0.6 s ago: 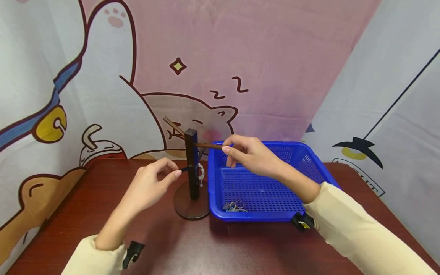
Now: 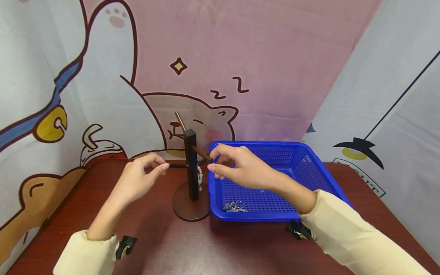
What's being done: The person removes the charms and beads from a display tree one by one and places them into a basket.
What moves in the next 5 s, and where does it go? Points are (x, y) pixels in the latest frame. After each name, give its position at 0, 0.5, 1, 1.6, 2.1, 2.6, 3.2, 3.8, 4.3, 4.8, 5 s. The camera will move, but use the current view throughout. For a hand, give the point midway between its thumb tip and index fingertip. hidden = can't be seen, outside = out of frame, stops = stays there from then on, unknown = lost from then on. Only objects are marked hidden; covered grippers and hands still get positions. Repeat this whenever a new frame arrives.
left hand: (171, 167) (169, 161) (169, 157) stops
right hand: (214, 168) (203, 173) (193, 176) (201, 176) (205, 184) (202, 186) (198, 185) (197, 186) (198, 185) (202, 179) (205, 175)

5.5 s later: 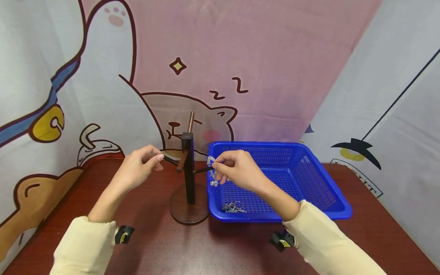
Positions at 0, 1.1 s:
pale beaded charm bracelet: (212, 171) (243, 189)
right hand: (217, 169) (252, 186)

